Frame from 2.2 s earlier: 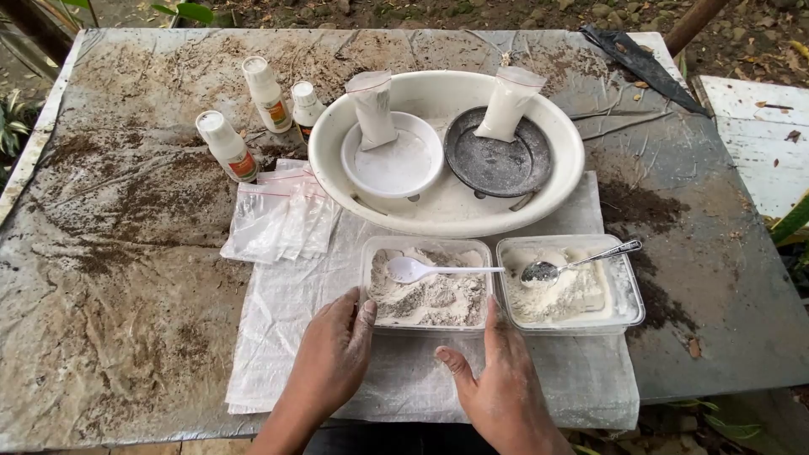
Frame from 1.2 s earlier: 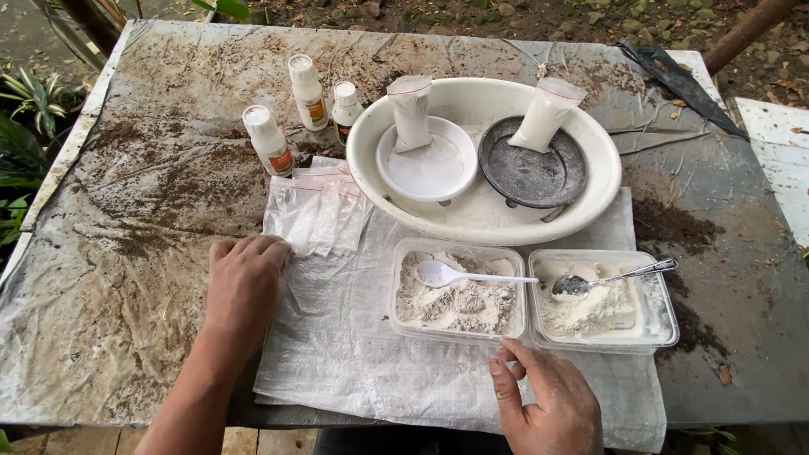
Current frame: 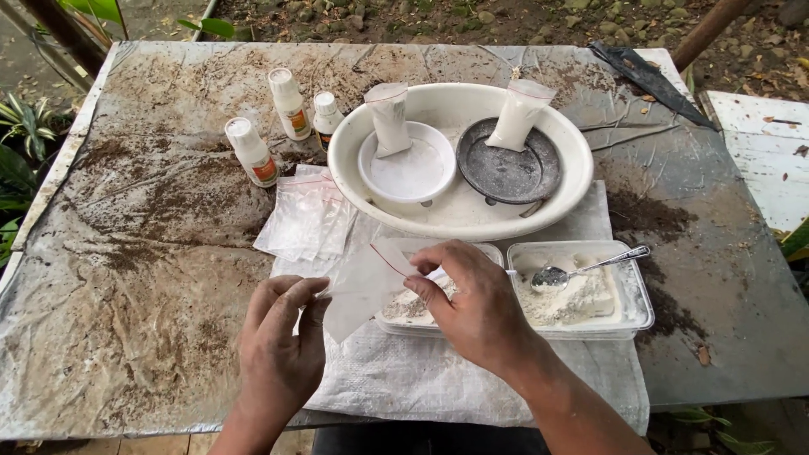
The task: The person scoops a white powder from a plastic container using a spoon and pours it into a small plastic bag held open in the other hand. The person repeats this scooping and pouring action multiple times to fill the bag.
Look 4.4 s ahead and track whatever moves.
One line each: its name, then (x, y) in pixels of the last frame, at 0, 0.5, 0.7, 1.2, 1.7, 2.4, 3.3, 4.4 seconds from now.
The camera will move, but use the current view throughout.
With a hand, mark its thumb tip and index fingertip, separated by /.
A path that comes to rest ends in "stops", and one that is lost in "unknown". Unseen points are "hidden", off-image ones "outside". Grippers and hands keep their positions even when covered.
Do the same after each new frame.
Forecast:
small clear zip bag: (364, 288) (396, 296) (398, 296) (388, 274) (409, 263) (424, 256) (434, 276) (438, 305)
left hand: (320, 296)/(324, 281) (362, 307)/(368, 293) (397, 336)/(365, 239) (411, 291)/(404, 244) (440, 277)/(442, 246) (452, 301)/(452, 248) (423, 297)/(444, 254) (456, 340)/(443, 295)
right hand: (410, 281)/(413, 263) (437, 271)/(447, 271) (432, 275)/(431, 275) (400, 264)/(417, 278) (421, 286)/(418, 276) (446, 316)/(452, 296) (434, 341)/(419, 298) (441, 383)/(450, 336)

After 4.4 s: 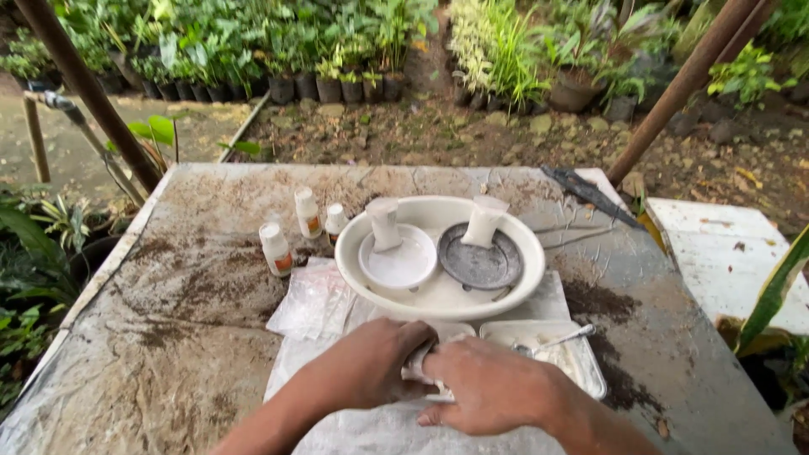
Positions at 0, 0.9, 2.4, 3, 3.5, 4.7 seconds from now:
small clear zip bag: (417, 364) (356, 326) (365, 346) (380, 346) (382, 346) (385, 324)
white plastic spoon: hidden (434, 347) (443, 338) (449, 350) (452, 355) (469, 346)
left hand: (432, 394)/(421, 357) (381, 338)/(364, 306) (386, 359)/(377, 331) (395, 361)/(385, 325) (398, 361)/(386, 324) (408, 340)/(390, 300)
right hand: (419, 426)/(427, 391) (480, 353)/(481, 327) (451, 334)/(448, 332) (469, 358)/(463, 351) (474, 361)/(468, 358) (503, 340)/(489, 340)

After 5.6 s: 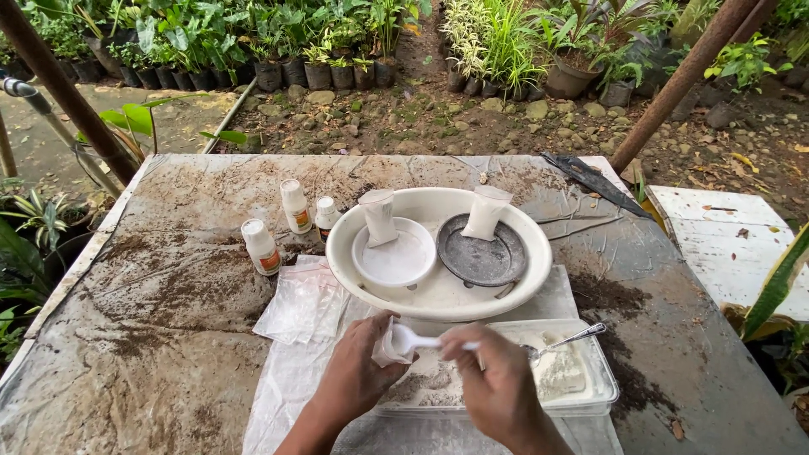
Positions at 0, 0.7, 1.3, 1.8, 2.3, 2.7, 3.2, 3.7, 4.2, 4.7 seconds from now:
small clear zip bag: (392, 345) (367, 333) (369, 333) (377, 339) stops
white plastic spoon: (430, 341) (466, 354) (458, 360) (475, 358) (472, 348) (421, 345) (446, 359) (456, 359) stops
left hand: (408, 365)/(392, 318) (377, 351)/(369, 315) (375, 357)/(371, 319) (384, 360)/(376, 319) (388, 363)/(380, 323) (392, 364)/(379, 320) (386, 359)/(377, 320) stops
right hand: (452, 351)/(443, 354) (490, 368)/(485, 361) (481, 370)/(474, 363) (509, 358)/(499, 355) (517, 349)/(503, 346) (442, 355)/(433, 353) (467, 370)/(461, 359) (476, 370)/(467, 362) stops

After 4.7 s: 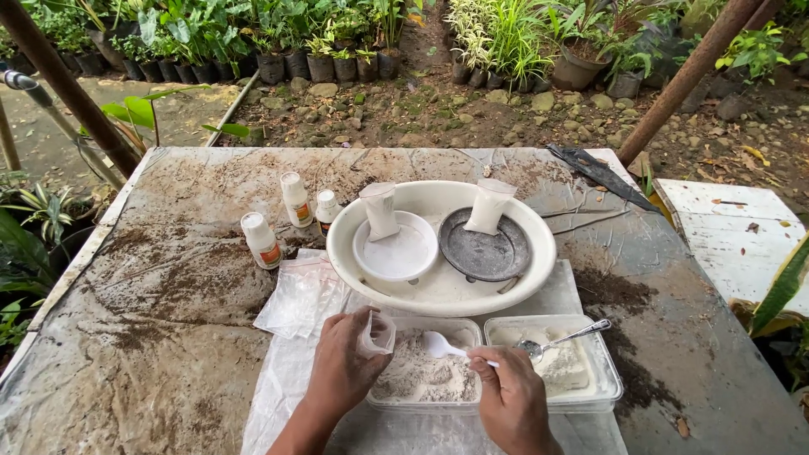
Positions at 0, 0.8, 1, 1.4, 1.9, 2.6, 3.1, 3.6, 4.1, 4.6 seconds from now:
white plastic spoon: (458, 351) (470, 339) (439, 334) (446, 336) (460, 350) (464, 350) (468, 350) (465, 348) (461, 349) (476, 345)
left hand: (388, 352)/(375, 314) (386, 353)/(373, 315) (386, 356)/(373, 314) (386, 356)/(374, 315) (386, 355)/(376, 313) (392, 348)/(379, 320) (393, 357)/(380, 315) (383, 369)/(380, 325) stops
right hand: (476, 363)/(471, 355) (513, 345)/(499, 342) (476, 344)/(463, 338) (482, 353)/(469, 348) (481, 355)/(475, 350) (485, 351)/(479, 346) (498, 351)/(486, 345) (484, 350)/(478, 352) (482, 359)/(474, 352) (513, 350)/(503, 345)

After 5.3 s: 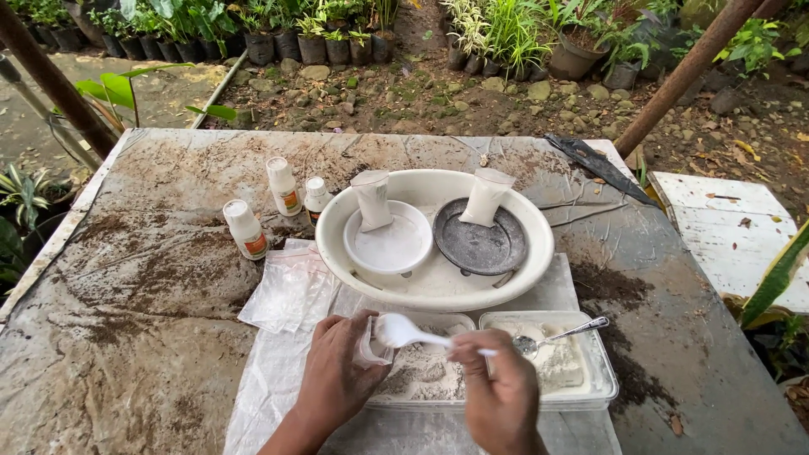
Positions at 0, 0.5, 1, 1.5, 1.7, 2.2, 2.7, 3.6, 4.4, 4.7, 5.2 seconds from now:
white plastic spoon: (431, 337) (449, 341) (457, 341) (431, 335) (419, 343) (467, 342) (472, 340) (447, 324) (461, 332) (462, 332) (451, 331)
left hand: (387, 366)/(375, 317) (381, 359)/(367, 312) (383, 361)/(370, 309) (386, 363)/(372, 312) (383, 365)/(371, 312) (385, 365)/(373, 312) (386, 364)/(374, 314) (384, 363)/(371, 311) (363, 328)/(372, 310) (364, 329)/(371, 309) (393, 360)/(372, 311)
right hand: (465, 349)/(453, 346) (471, 353)/(466, 350) (486, 347)/(476, 342) (463, 346)/(456, 339) (445, 359)/(437, 356) (486, 351)/(481, 349) (506, 346)/(496, 344) (463, 309)/(461, 314) (480, 306)/(483, 306) (480, 304)/(475, 318) (469, 309)/(465, 317)

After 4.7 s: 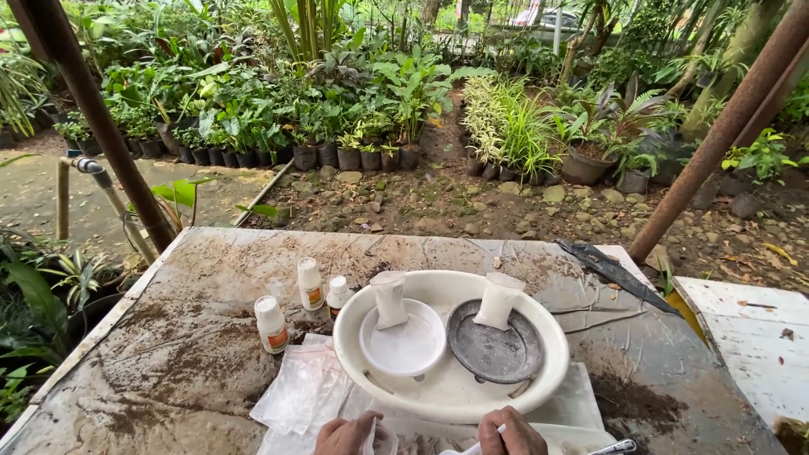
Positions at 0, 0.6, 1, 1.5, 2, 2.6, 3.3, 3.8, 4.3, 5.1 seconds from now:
white plastic spoon: (473, 449) (461, 446) (453, 447) stops
left hand: (373, 437)/(381, 415) outside/(382, 416) outside/(382, 418) outside/(383, 417) outside/(382, 414) outside/(382, 417) outside/(383, 420) outside/(384, 418) outside/(385, 425) outside/(385, 426)
right hand: (492, 417)/(487, 433) (479, 422)/(475, 431) (465, 427)/(464, 432) (465, 426)/(464, 435) (468, 425)/(466, 434) (465, 428)/(465, 433) (464, 431)/(465, 435) (466, 429)/(465, 435) (465, 435)/(465, 440) (457, 437)/(457, 437)

